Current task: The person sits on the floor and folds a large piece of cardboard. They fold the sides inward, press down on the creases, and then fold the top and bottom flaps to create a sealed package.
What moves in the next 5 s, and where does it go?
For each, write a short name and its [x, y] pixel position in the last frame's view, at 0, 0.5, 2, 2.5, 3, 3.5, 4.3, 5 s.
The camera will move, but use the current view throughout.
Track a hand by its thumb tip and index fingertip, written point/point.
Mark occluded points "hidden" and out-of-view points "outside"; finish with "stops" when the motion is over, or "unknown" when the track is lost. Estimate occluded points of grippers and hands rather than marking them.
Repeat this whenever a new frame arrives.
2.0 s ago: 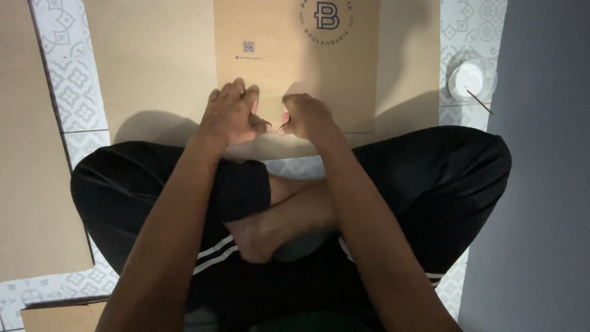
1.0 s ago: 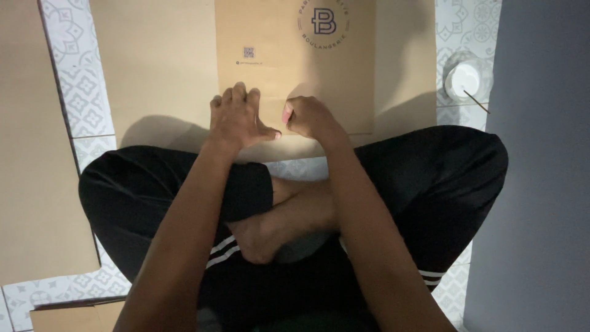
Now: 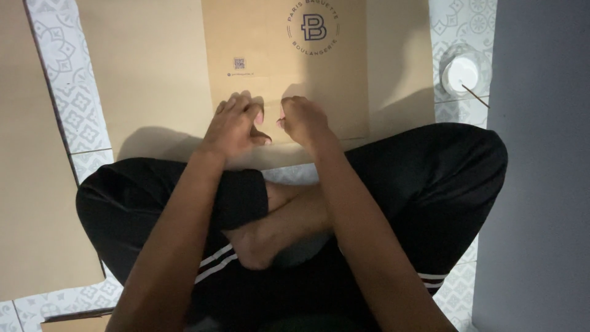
left hand: [266, 138]/[259, 119] [270, 143]/[259, 120] [269, 134]/[257, 111] [261, 136]/[256, 104] [264, 142]/[257, 96] stops
right hand: [281, 122]/[284, 108] [273, 112]/[281, 113] [271, 134]/[276, 114] [273, 137]/[274, 113] [277, 136]/[274, 113] [271, 138]/[273, 115] [277, 119]/[281, 117] [260, 109]/[259, 93]

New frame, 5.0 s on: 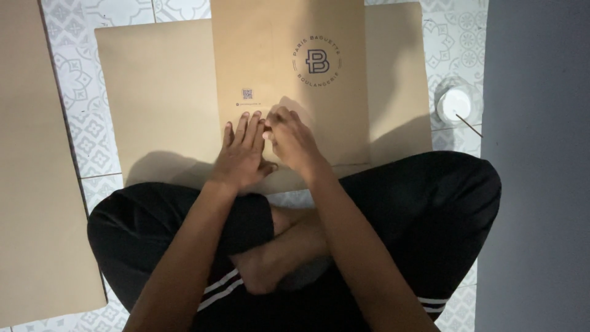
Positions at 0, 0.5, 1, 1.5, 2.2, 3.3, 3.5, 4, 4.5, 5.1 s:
left hand: [275, 168]/[263, 122] [276, 170]/[267, 127] [278, 174]/[266, 117] [278, 178]/[265, 117] [278, 179]/[266, 118] [261, 144]/[260, 103] [247, 89]/[250, 71] [270, 22]/outside [271, 13]/outside [257, 7]/outside
right hand: [267, 137]/[266, 122] [231, 111]/[243, 78] [232, 42]/[256, 7] [243, 52]/[264, 16] [241, 35]/[259, 1] [255, 107]/[261, 78] stops

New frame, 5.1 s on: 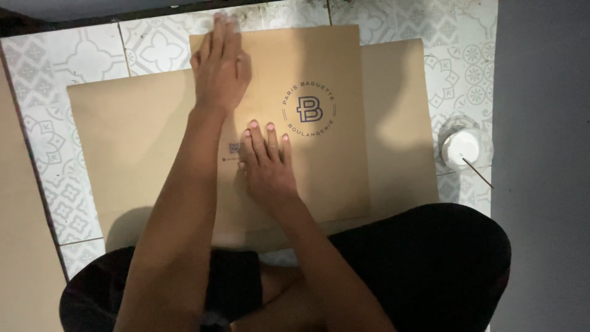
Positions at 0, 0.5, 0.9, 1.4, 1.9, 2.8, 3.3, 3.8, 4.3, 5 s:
brown Paris Baguette paper bag: [281, 124] [282, 126] [282, 126] [283, 125] [283, 124] [283, 127] [283, 128] [283, 132] [284, 138] [283, 143]
left hand: [238, 54]/[233, 19] [247, 110]/[242, 79] [258, 96]/[242, 64] [259, 72]/[236, 39] [253, 49]/[222, 23] [234, 51]/[203, 21] [254, 160]/[256, 132] [255, 163]/[255, 134] [256, 161]/[256, 135] [249, 161]/[242, 156]
right hand: [243, 164]/[247, 133] [245, 183]/[253, 153] [237, 209]/[258, 163] [239, 208]/[258, 164] [243, 205]/[257, 166] [246, 207]/[258, 167] [256, 204]/[259, 173] [261, 240]/[263, 201] [268, 253]/[269, 220] [303, 238]/[291, 228]

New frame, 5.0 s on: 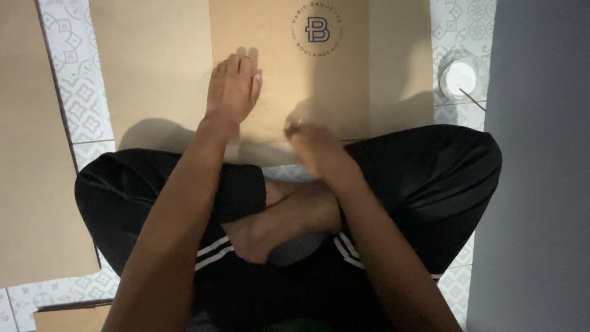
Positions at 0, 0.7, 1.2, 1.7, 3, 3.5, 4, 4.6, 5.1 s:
brown Paris Baguette paper bag: [290, 53] [289, 56] [287, 61] [283, 75] [286, 65] [285, 53] [286, 56] [286, 57] [286, 48]
left hand: [256, 73]/[250, 70] [269, 104]/[252, 87] [248, 119]/[229, 76] [260, 126]/[242, 79] [263, 124]/[241, 79] [255, 118]/[241, 79] [257, 118]/[242, 79] [261, 116]/[242, 79] [263, 114]/[245, 79]
right hand: [303, 150]/[293, 142] [278, 155]/[264, 134] [290, 134]/[270, 126] [286, 130]/[261, 119] [274, 137]/[273, 130] [284, 116]/[275, 98] [276, 141]/[265, 125] [275, 139]/[268, 128] [287, 133]/[276, 109]

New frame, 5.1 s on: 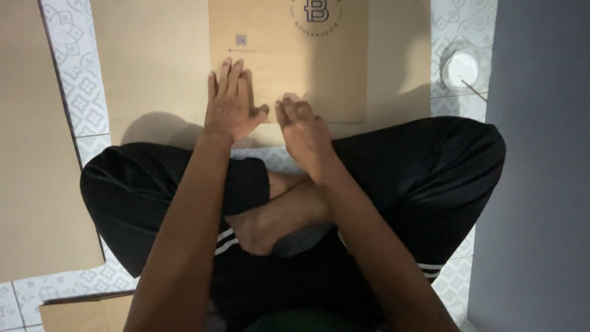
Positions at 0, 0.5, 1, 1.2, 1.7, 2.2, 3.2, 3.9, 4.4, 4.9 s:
brown Paris Baguette paper bag: [289, 41] [289, 33] [286, 31] [284, 35] [289, 44] [282, 37] [274, 36] stops
left hand: [266, 109]/[247, 73] [267, 95]/[247, 59] [243, 66]/[218, 42] [241, 86]/[204, 56] [236, 95]/[208, 75] [212, 69]/[211, 63] [264, 101]/[245, 65] [269, 109]/[243, 61] stops
right hand: [290, 127]/[279, 103] [283, 120]/[276, 109] [292, 112]/[285, 88] [289, 107]/[289, 79] [293, 120]/[296, 96] [340, 78]/[349, 68] [264, 104]/[277, 71] [266, 113]/[277, 72] [271, 113]/[276, 70] [266, 117]/[275, 75]

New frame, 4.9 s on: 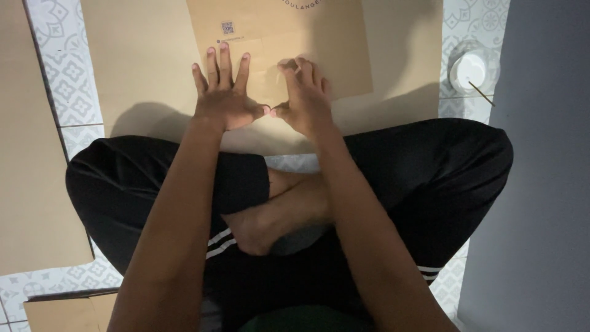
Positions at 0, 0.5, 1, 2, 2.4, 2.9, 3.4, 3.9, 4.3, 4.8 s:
brown Paris Baguette paper bag: [278, 30] [277, 25] [280, 29] [274, 9] [275, 5] [273, 3] [274, 3] outside outside [273, 3]
left hand: [272, 108]/[246, 54] [271, 94]/[245, 52] [287, 97]/[245, 50] [244, 70]/[241, 55] [255, 26]/outside outside outside [244, 26]/outside [243, 35]/outside [243, 28]/outside
right hand: [268, 113]/[280, 69] [272, 110]/[280, 66] [277, 96]/[286, 58] [256, 111]/[256, 78] [242, 133]/[258, 87] [248, 141]/[256, 87] [245, 138]/[255, 88] [253, 93]/[257, 77] [219, 40]/outside [227, 64]/[245, 21]

